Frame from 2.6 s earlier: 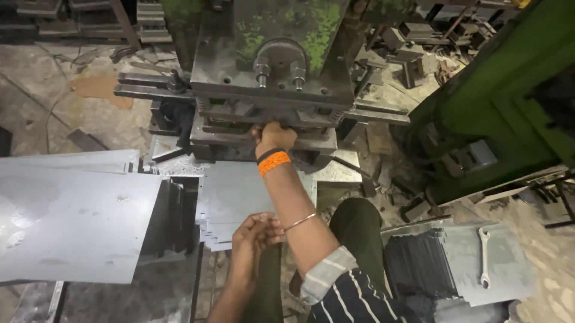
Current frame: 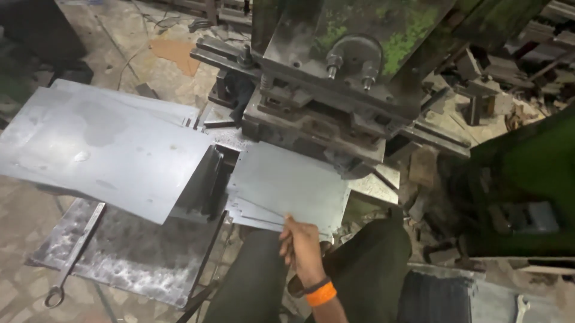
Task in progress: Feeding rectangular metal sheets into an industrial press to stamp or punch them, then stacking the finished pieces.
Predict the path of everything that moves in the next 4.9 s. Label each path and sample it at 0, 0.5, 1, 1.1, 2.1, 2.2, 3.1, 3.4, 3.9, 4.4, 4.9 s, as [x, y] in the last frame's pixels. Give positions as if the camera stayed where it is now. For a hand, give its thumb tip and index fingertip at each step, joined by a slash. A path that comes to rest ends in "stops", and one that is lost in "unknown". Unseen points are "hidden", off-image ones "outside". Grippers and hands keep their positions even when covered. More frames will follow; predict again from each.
grey rectangular metal sheet: [289, 187] [272, 177] [284, 175] [281, 177] [289, 186] stops
grey rectangular metal sheet: [103, 151] [103, 151] [103, 151] [103, 151] [264, 196] [287, 196] [319, 121] [329, 106] [328, 108] [323, 104] [318, 106]
right hand: [290, 216]/[284, 238] [290, 215]/[285, 237] [290, 214]/[288, 228] [287, 215]/[285, 230] [336, 216]/[329, 203] [354, 219]/[341, 205] [327, 139]/[321, 149] [331, 119]/[323, 118] [332, 124]/[328, 122] [326, 119]/[320, 125] [322, 120]/[316, 126]

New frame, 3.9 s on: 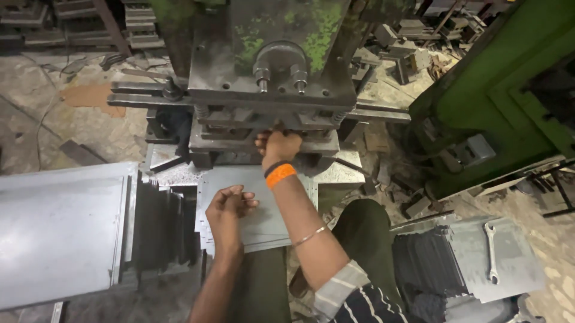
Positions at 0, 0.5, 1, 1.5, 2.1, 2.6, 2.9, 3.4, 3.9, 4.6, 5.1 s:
grey rectangular metal sheet: [268, 120] [259, 120] [255, 124] [257, 134] [248, 235] stops
grey rectangular metal sheet: [45, 235] [45, 235] [45, 235] [45, 235] [38, 244] [147, 210] [250, 188] [264, 124] [264, 124] [259, 128] [262, 135]
left hand: [237, 192]/[241, 189] [238, 192]/[242, 190] [235, 196]/[240, 193] [224, 200]/[233, 198] [97, 217]/[28, 193] [75, 238]/[24, 235] [207, 214]/[194, 200] [218, 186]/[236, 188] [246, 195]/[251, 193] [239, 198]/[246, 196] [243, 209]/[247, 206]
right hand: [278, 131]/[274, 131] [269, 130]/[265, 137] [266, 132]/[262, 140] [267, 131]/[266, 129] [204, 245]/[208, 264] [217, 217]/[216, 202] [277, 206]/[277, 195] [272, 131]/[263, 139] [271, 131]/[268, 142] [267, 140]/[263, 145] [269, 138]/[265, 140]

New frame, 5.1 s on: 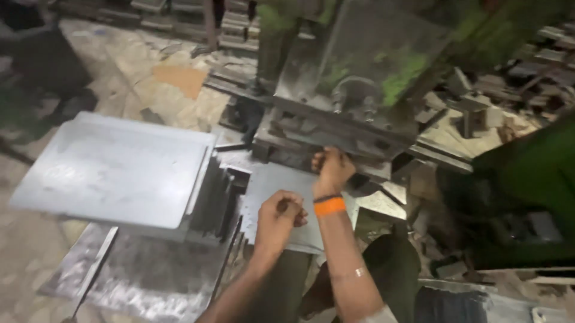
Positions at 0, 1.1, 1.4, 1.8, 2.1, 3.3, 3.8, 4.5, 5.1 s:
grey rectangular metal sheet: [325, 144] [301, 229] [301, 229] [301, 229] [301, 229] [301, 229] [301, 229] hidden hidden
grey rectangular metal sheet: [112, 174] [240, 185] [310, 185] [333, 142] [326, 130] [333, 133] [330, 137] [304, 187] [308, 210]
grey metal sheet with brown stain: hidden [122, 176] [122, 176] [122, 176] [122, 176] [122, 176] [122, 176] [122, 176] [143, 161]
left hand: [297, 204]/[301, 203] [180, 211]/[166, 215] [272, 204]/[278, 206] [278, 171]/[296, 174] [294, 192]/[303, 194] [290, 197]/[293, 196] [288, 197]/[293, 196] [285, 201]/[287, 202] [166, 176]/[160, 147]
right hand: [332, 148]/[328, 149] [323, 218]/[320, 204] [351, 217]/[356, 220] [332, 149]/[329, 154] [329, 138]/[327, 139] [339, 145]/[329, 149] [335, 144]/[329, 143] [305, 220]/[298, 232] [211, 198]/[221, 189]

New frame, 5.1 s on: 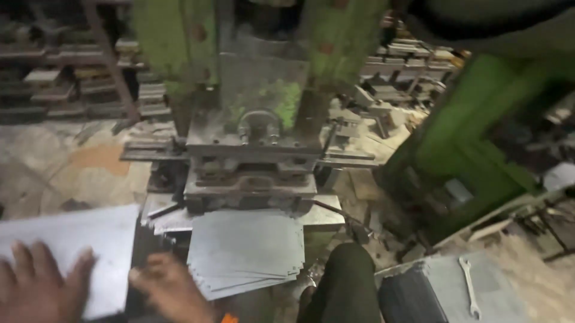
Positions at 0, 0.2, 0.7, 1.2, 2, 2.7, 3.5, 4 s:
grey metal sheet with brown stain: [54, 269] [59, 280] [67, 262] [5, 307] [64, 278] [49, 257] [29, 284] [152, 270]
left hand: [88, 275]/[73, 246] [93, 273]/[40, 266] outside unknown
right hand: [136, 275]/[149, 263] [134, 289]/[140, 279] [152, 273]/[158, 274] [127, 265]/[142, 277] [151, 263]/[144, 252] [159, 244]/[167, 202] [143, 239]/[137, 221] [219, 267]/[213, 251]

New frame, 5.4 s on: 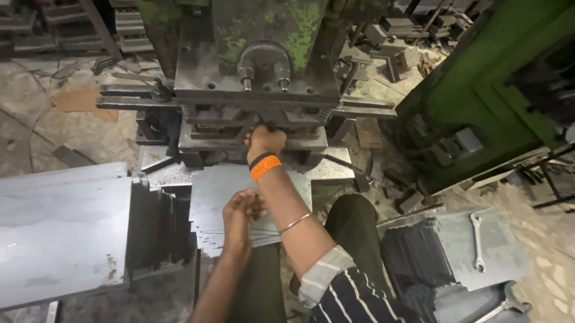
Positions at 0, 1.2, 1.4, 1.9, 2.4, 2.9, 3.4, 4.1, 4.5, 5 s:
grey metal sheet with brown stain: [256, 115] [247, 129] [245, 129] [236, 166] [250, 218] stops
grey rectangular metal sheet: [49, 233] [49, 233] [49, 233] [49, 233] [93, 238] [228, 194] [256, 156] [252, 126] stops
left hand: [251, 194]/[255, 192] [241, 200]/[243, 198] [240, 204]/[243, 200] [98, 208]/[86, 191] [96, 224]/[23, 222] [183, 235]/[183, 220] [217, 176]/[213, 170] [244, 194]/[247, 191] [246, 198]/[248, 194] [242, 201]/[246, 196]
right hand: [263, 122]/[256, 125] [253, 133]/[254, 141] [255, 135]/[251, 142] [251, 193]/[250, 204] [168, 248]/[159, 235] [292, 193]/[285, 189] [266, 182]/[275, 187] [262, 130]/[259, 129] [260, 135]/[258, 142] [256, 138]/[254, 146]

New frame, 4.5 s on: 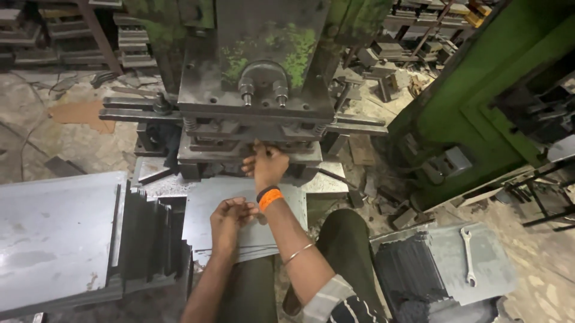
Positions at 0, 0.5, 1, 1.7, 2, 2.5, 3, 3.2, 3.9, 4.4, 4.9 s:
grey rectangular metal sheet: [252, 135] [248, 136] [250, 143] [233, 200] [227, 226] stops
grey rectangular metal sheet: [43, 240] [43, 240] [43, 240] [43, 240] [50, 240] [15, 242] [70, 243] [95, 246] [28, 226] [14, 233] [73, 257]
right hand: [257, 144]/[255, 151] [253, 147]/[250, 154] [256, 145]/[251, 154] [246, 220]/[244, 238] [169, 234]/[159, 240] [121, 240]/[127, 243] [192, 210]/[190, 222] [184, 225]/[178, 226] [142, 198]/[144, 204] [131, 202]/[146, 212] [181, 226]/[173, 226]

